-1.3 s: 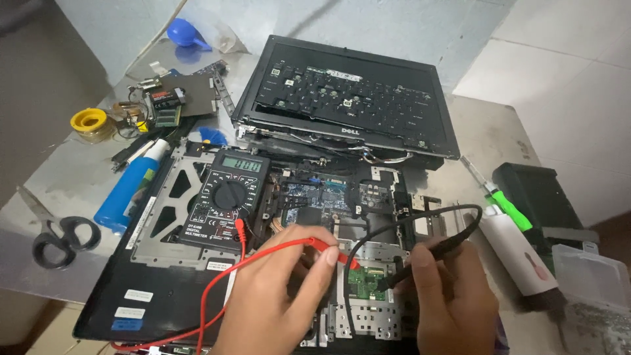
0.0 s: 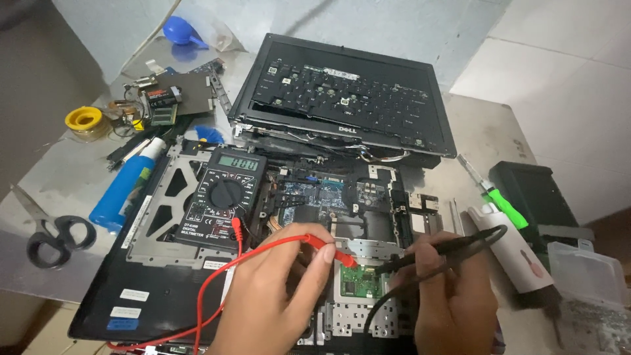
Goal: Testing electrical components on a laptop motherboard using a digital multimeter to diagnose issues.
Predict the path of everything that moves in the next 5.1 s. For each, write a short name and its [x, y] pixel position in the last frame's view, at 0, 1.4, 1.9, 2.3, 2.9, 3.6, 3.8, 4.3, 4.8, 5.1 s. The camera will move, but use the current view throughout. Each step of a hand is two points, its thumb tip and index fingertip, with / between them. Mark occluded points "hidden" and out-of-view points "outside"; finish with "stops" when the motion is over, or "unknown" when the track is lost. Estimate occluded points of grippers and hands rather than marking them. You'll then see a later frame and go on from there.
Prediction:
left hand: [326, 252]/[326, 262] [322, 253]/[328, 261] [326, 255]/[323, 269] stops
right hand: [428, 243]/[416, 248] [429, 243]/[421, 251] [424, 247]/[423, 249] [428, 244]/[422, 248] [423, 246]/[422, 248] [416, 249]/[421, 251] [422, 248]/[416, 247] [427, 246]/[425, 251] [419, 247]/[422, 251] [418, 249]/[419, 251]

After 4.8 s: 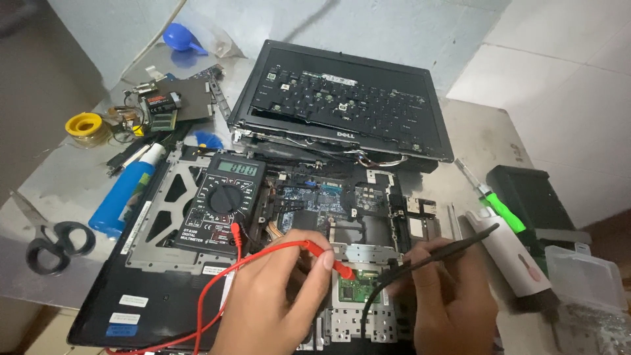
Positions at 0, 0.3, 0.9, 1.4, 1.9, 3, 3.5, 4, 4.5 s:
red multimeter probe: [327, 258] [327, 258] [327, 258] [327, 258] [327, 258] [308, 258] [314, 260] stops
left hand: [327, 259]/[322, 271] [329, 259]/[321, 274] [329, 258]/[320, 276] [328, 257]/[327, 269] [329, 258]/[325, 275] [304, 252]/[284, 281] [313, 256]/[287, 285] [317, 257]/[309, 276] [316, 257]/[297, 285]
right hand: [417, 251]/[420, 255] [416, 252]/[417, 254] [411, 255]/[411, 254] [409, 257]/[406, 254] [409, 260]/[407, 254] [407, 256]/[405, 256] [407, 256]/[405, 258] [405, 257]/[406, 256] [401, 258]/[407, 257]

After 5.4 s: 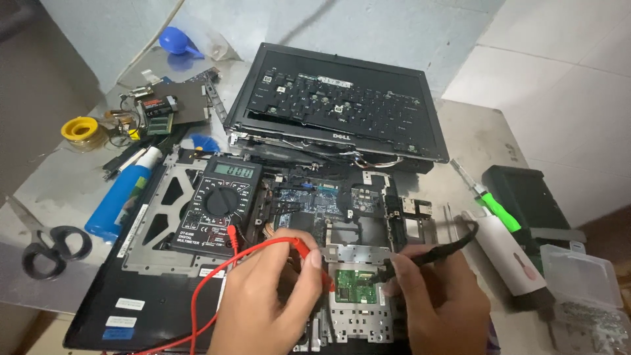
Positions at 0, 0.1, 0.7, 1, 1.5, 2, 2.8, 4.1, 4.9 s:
left hand: [312, 258]/[295, 286] [313, 257]/[300, 282] [314, 259]/[305, 282] [315, 259]/[299, 285] [317, 257]/[313, 281] [308, 260]/[308, 278] [314, 257]/[317, 272] stops
right hand: [399, 258]/[402, 258] [397, 261]/[401, 256] [398, 260]/[400, 257] [398, 260]/[398, 257] [400, 260]/[403, 250] [406, 254]/[407, 258] [407, 264]/[414, 261] [406, 260]/[408, 254] [421, 257]/[421, 255]

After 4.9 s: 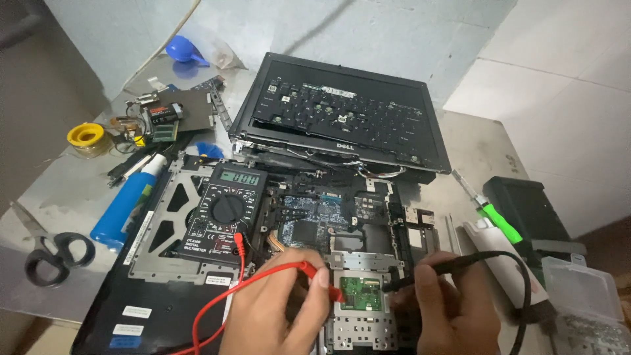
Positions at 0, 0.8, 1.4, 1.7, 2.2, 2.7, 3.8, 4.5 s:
right hand: [424, 266]/[424, 264] [409, 266]/[415, 265] [414, 268]/[410, 265] [403, 268]/[412, 267] [410, 268]/[406, 268] [409, 268]/[411, 265] [402, 266]/[406, 270] [404, 268]/[406, 267]

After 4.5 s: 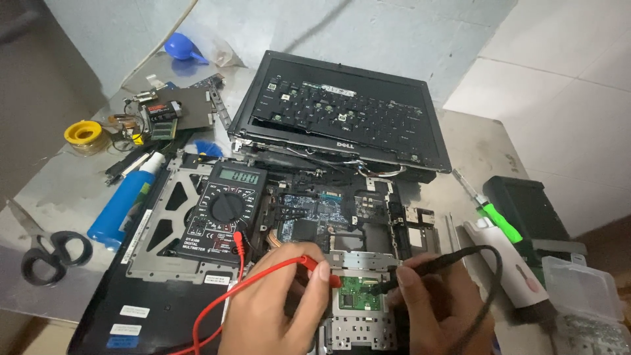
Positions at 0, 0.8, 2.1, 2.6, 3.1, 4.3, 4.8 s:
right hand: [404, 267]/[406, 266] [407, 268]/[406, 268] [393, 274]/[395, 271] [406, 267]/[412, 263] [406, 266]/[411, 260] [401, 267]/[410, 263] [399, 272]/[406, 268]

